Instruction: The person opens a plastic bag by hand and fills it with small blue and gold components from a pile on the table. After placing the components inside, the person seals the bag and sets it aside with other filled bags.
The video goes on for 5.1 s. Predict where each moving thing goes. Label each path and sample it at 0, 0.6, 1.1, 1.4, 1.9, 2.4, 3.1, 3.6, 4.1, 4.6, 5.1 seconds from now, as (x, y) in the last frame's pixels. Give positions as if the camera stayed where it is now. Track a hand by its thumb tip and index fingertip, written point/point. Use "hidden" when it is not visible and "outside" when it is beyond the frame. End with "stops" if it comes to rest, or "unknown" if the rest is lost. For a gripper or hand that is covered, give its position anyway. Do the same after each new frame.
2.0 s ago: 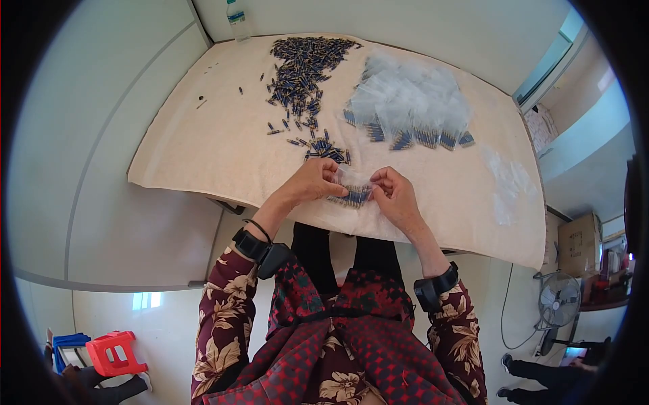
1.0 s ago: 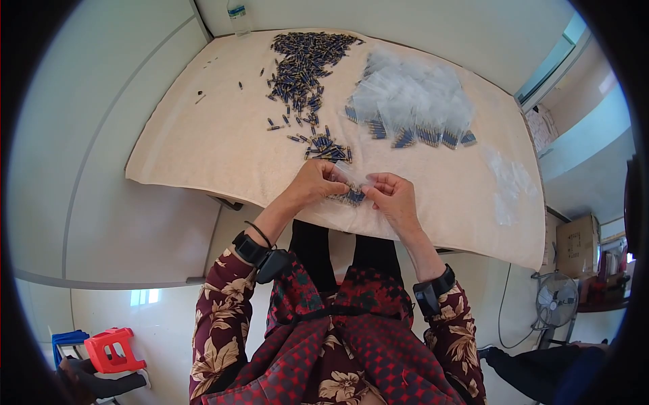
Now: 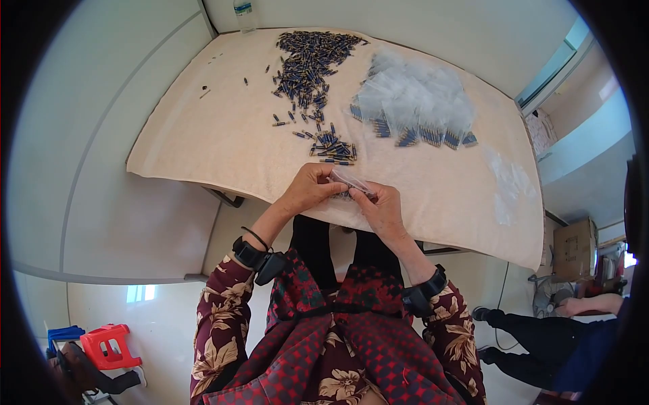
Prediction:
clear plastic bag of blue and gold components: (350, 186) (356, 183) (356, 186) (357, 176) (362, 179) stops
left hand: (344, 188)/(346, 184) (346, 182)/(347, 179) (346, 181)/(353, 180) (351, 172)/(356, 173) (358, 189)/(356, 179) (353, 187)/(354, 181) (350, 189)/(350, 184) (352, 189)/(351, 185) (352, 192)/(355, 177) (340, 192)/(348, 177) (341, 185)/(349, 178)
right hand: (352, 193)/(350, 187) (362, 186)/(359, 174) (363, 192)/(357, 177) (366, 177)/(362, 164) (374, 180)/(369, 175) (378, 184)/(370, 181) (380, 183)/(376, 177) (372, 189)/(373, 179) (371, 192)/(371, 186) (379, 187)/(376, 181) (375, 191)/(373, 183)

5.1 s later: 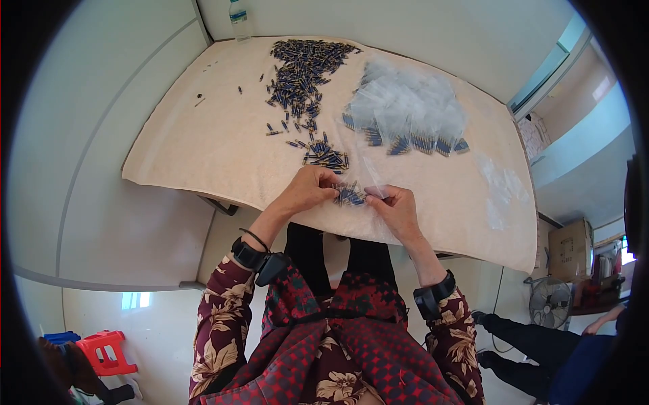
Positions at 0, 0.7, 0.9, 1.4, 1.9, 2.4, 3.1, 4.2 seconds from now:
clear plastic bag of blue and gold components: (354, 188) (358, 187) (358, 188) (356, 190) (354, 193) (352, 197) (357, 193) (367, 196)
left hand: (333, 194)/(341, 186) (342, 197)/(345, 190) (342, 194)/(346, 189) (341, 195)/(345, 183) (339, 201)/(332, 188) (336, 214)/(345, 205) (332, 194)/(334, 179) (346, 192)/(346, 191)
right hand: (367, 200)/(365, 192) (367, 200)/(366, 192) (366, 198)/(365, 189) (364, 196)/(360, 188) (366, 199)/(365, 194) (362, 200)/(363, 199) (371, 192)/(365, 192) (381, 184)/(370, 184)

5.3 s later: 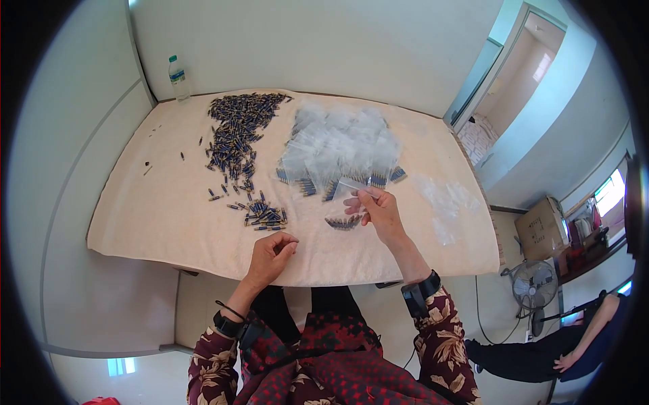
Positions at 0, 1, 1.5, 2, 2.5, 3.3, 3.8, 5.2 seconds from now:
clear plastic bag of blue and gold components: (349, 207) (366, 212) (356, 180) stops
left hand: (293, 245)/(296, 243) (325, 208)/(328, 207) (336, 208)/(336, 208) (348, 206)/(349, 203) (342, 200)/(343, 196) (343, 203)/(345, 198) (342, 204)/(346, 198) (350, 208)/(344, 195)
right hand: (359, 191)/(351, 192) (383, 194)/(367, 199) (380, 165)/(383, 157) (365, 204)/(365, 201) (361, 202)/(361, 193) (351, 199)/(353, 197) (352, 201)/(352, 197) (439, 244)/(444, 242)

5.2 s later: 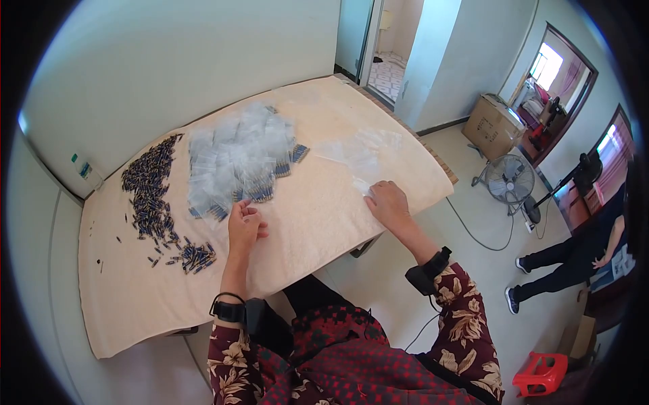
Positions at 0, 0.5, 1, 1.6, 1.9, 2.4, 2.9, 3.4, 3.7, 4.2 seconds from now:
clear plastic zip bag: (365, 189) (337, 201) (246, 271) (230, 289) (235, 300) (234, 302) (212, 291) (207, 282) stops
left hand: (258, 212)/(250, 202) (264, 275)/(265, 265) (250, 289)/(248, 283) (237, 298)/(231, 295) (234, 305)/(232, 304) (232, 314)/(233, 315) (226, 302)/(213, 299) (215, 304)/(204, 303) (224, 299)/(215, 300) (218, 301)/(211, 304)
right hand: (369, 198)/(374, 194) (343, 205)/(342, 202) (257, 273)/(254, 276) (247, 303)/(253, 298) (246, 314)/(252, 307) (243, 293)/(247, 290) (228, 299)/(231, 294) (222, 289)/(223, 284) (220, 286)/(220, 278) (217, 278)/(214, 269)

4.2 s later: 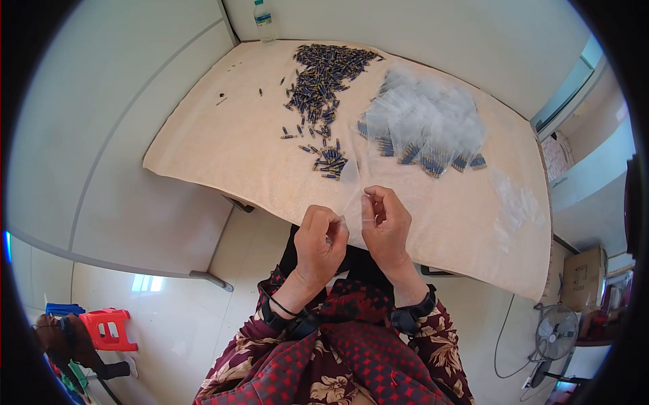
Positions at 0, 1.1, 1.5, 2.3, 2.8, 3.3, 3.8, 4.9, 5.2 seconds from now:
clear plastic zip bag: (350, 196) (343, 198) (328, 196) (327, 207) (322, 207) (327, 208) stops
small blue and gold component: hidden hidden hidden hidden hidden hidden (348, 172) (341, 190) (325, 184)
left hand: (343, 222)/(338, 221) (357, 236)/(351, 238) (335, 219)/(328, 221) (302, 194)/(304, 197) (295, 197)/(294, 196) (296, 192)/(294, 186) (297, 193)/(294, 189) (334, 195)/(332, 192) (322, 193)/(321, 197)
right hand: (360, 203)/(367, 194) (349, 234)/(342, 200) (343, 236)/(335, 217) (355, 224)/(346, 218) (355, 216)/(352, 210) (374, 194)/(375, 192) (348, 175)/(355, 169) (350, 190)/(347, 183) (366, 160)/(369, 156)

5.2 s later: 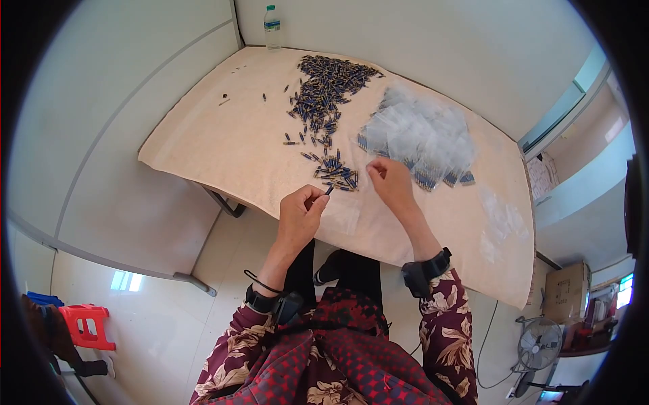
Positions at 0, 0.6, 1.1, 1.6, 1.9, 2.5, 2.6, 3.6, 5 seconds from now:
clear plastic zip bag: (338, 215) (338, 215) (338, 215) (338, 215) (338, 215) (347, 212) (346, 211) (366, 219) (356, 212)
small blue and gold component: (329, 190) (332, 195) (349, 200) (360, 228) (362, 259) (379, 233) (379, 232) (359, 233) (345, 233)
small blue and gold component: hidden (361, 172) (356, 196) (364, 224) (362, 256) (380, 228) (380, 228) (360, 231) (347, 230)
left hand: (326, 198)/(324, 202) (328, 202)/(327, 206) (344, 203)/(346, 208) (354, 232)/(353, 237) (356, 258)/(352, 258) (361, 217)/(351, 208) (358, 216)/(349, 209) (356, 225)/(354, 227) (344, 224)/(345, 222)
right hand: (367, 170)/(369, 167) (359, 174)/(361, 173) (361, 197)/(355, 186) (368, 225)/(364, 217) (371, 257)/(370, 254) (386, 233)/(387, 236) (385, 233)/(387, 235) (361, 239)/(363, 235) (356, 251)/(355, 240)

